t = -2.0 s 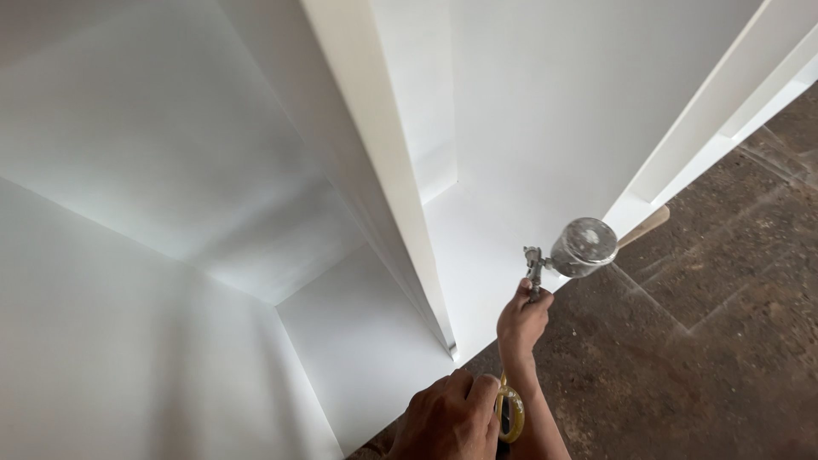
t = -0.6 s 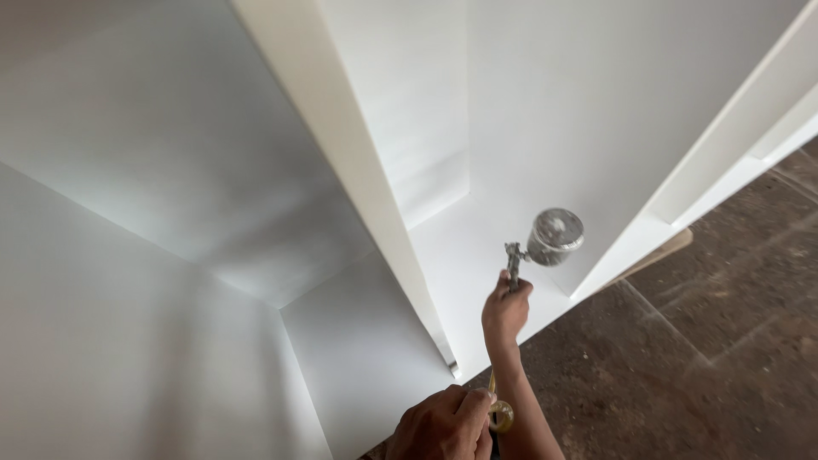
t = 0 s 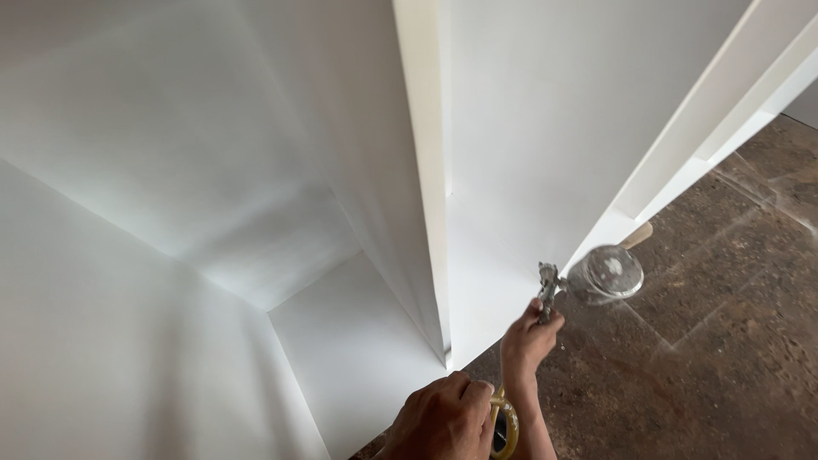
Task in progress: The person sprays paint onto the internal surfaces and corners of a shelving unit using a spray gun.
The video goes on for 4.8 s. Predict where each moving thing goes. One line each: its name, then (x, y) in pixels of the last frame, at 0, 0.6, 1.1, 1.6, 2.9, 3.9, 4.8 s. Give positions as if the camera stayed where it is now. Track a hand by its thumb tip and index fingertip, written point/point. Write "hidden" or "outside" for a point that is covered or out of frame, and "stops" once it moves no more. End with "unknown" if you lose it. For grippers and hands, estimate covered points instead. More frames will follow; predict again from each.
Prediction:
metal spray gun with paint cup: (582, 281) (469, 166) (554, 249) (603, 284) (567, 252) (464, 147) (575, 255)
yellow air hose: (510, 419) (468, 302) (517, 390) (513, 413) (504, 426) (448, 292) (447, 455)
left hand: (489, 416)/(483, 396) (482, 333)/(473, 315) (495, 380)/(487, 356) (484, 396)/(466, 387) (468, 403)/(462, 376) (440, 316)/(432, 287) (417, 423)/(408, 400)
right hand: (537, 300)/(540, 310) (448, 194)/(456, 205) (519, 275)/(525, 286) (551, 307)/(555, 315) (520, 281)/(527, 292) (435, 180)/(447, 191) (522, 281)/(525, 295)

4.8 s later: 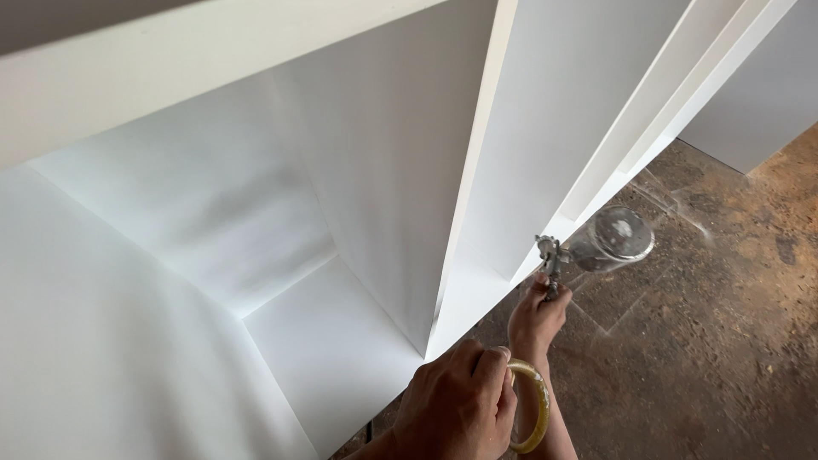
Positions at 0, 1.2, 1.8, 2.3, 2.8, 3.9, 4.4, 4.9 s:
metal spray gun with paint cup: (585, 250) (469, 113) (590, 202) (587, 180) hidden (613, 169) (510, 91) (520, 80)
yellow air hose: (542, 402) (517, 236) (581, 342) (565, 304) (508, 204) (561, 292) (523, 203) (521, 204)
left hand: (512, 381)/(497, 365) (524, 264)/(518, 235) (546, 335)/(540, 305) (538, 308)/(531, 278) (508, 230)/(498, 206) (540, 296)/(528, 267) (522, 230)/(509, 202) (515, 231)/(504, 203)
right hand: (543, 274)/(541, 287) (447, 142)/(456, 153) (555, 228)/(552, 241) (544, 209)/(547, 218) (443, 133)/(438, 143) (566, 202)/(567, 213) (466, 131)/(465, 130) (464, 130)/(475, 133)

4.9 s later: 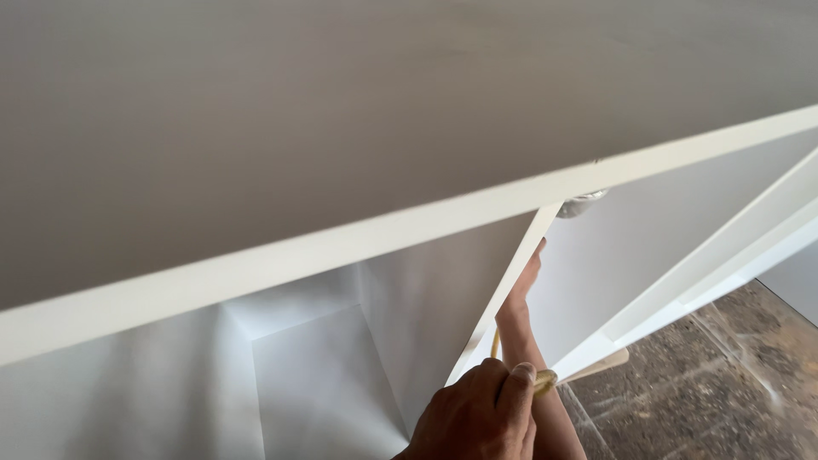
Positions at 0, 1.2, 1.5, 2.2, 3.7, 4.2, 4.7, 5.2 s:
metal spray gun with paint cup: (578, 206) (634, 277) (571, 203) (611, 237) (574, 201) (678, 319) (678, 305) (555, 181)
yellow air hose: (544, 379) outside (580, 384) (607, 458) (572, 418) outside outside (560, 383)
left hand: (530, 411)/(524, 370) outside/(548, 453) (563, 412)/(564, 376) (568, 447)/(546, 442) (559, 439)/(549, 406) outside outside (538, 410)/(540, 375)
right hand: (504, 240)/(516, 244) (573, 300)/(580, 313) (521, 230)/(532, 236) (560, 269)/(563, 283) (515, 239)/(529, 245) (614, 339)/(609, 347) (611, 324)/(606, 330) (494, 215)/(506, 219)

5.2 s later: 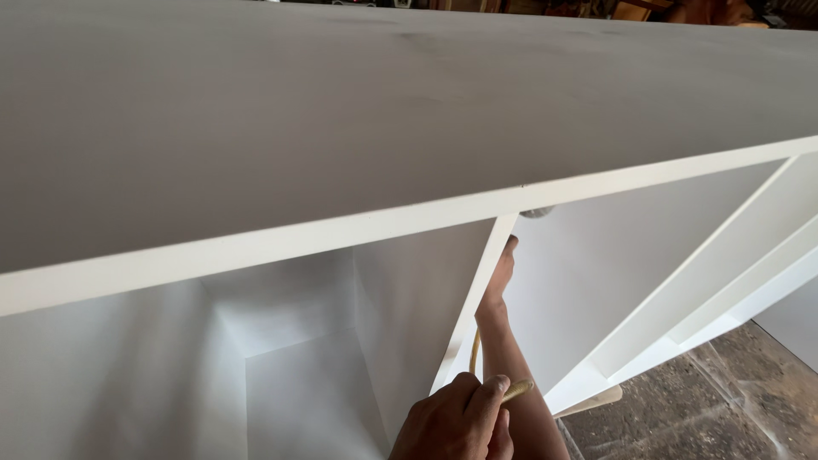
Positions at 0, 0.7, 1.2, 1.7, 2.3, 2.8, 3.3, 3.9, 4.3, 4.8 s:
metal spray gun with paint cup: (536, 212) (629, 293) (679, 324) (663, 297) (644, 266) (764, 369) (748, 338) (731, 303) (788, 345) outside
yellow air hose: (519, 388) outside outside (539, 364) outside outside (545, 348) outside outside outside
left hand: (499, 413)/(502, 381) outside outside (526, 408)/(525, 362) outside/(547, 453) outside (533, 389)/(524, 344) outside/(557, 449) outside outside
right hand: (480, 241)/(491, 246) (574, 316)/(572, 326) (603, 340)/(606, 349) (487, 247)/(481, 238) (581, 294)/(576, 301) (665, 371)/(655, 371) (516, 189)/(516, 195) (639, 322)/(629, 319) (662, 366)/(653, 341) outside

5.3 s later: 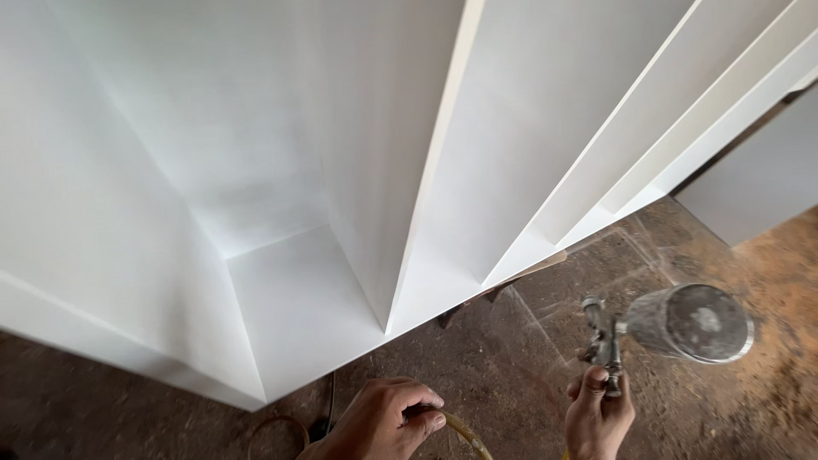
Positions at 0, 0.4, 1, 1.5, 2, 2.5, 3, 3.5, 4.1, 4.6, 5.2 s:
metal spray gun with paint cup: (654, 328) (560, 341) (522, 285) (424, 181) (423, 166) (419, 158) (390, 164) (392, 160) (415, 93) (436, 214) (497, 233)
yellow air hose: (468, 436) (509, 454) (487, 406) (473, 277) (444, 236) (442, 235) (440, 235) (452, 236) (473, 226) (469, 302) (567, 356)
left hand: (441, 418)/(440, 410) (502, 458)/(491, 455) (454, 399)/(447, 392) (442, 279)/(432, 285) (427, 241)/(418, 243) (425, 241)/(417, 243) (423, 239)/(414, 240) (428, 243)/(421, 242) (444, 237)/(429, 237) (452, 309)/(438, 313) (545, 364)/(524, 356)
right hand: (600, 360)/(583, 356) (552, 391)/(548, 392) (510, 324)/(502, 336) (419, 206)/(417, 219) (410, 185)/(413, 199) (403, 179)/(407, 193) (384, 188)/(390, 198) (391, 186)/(394, 199) (417, 129)/(404, 144) (443, 248)/(445, 259) (515, 268)/(509, 275)

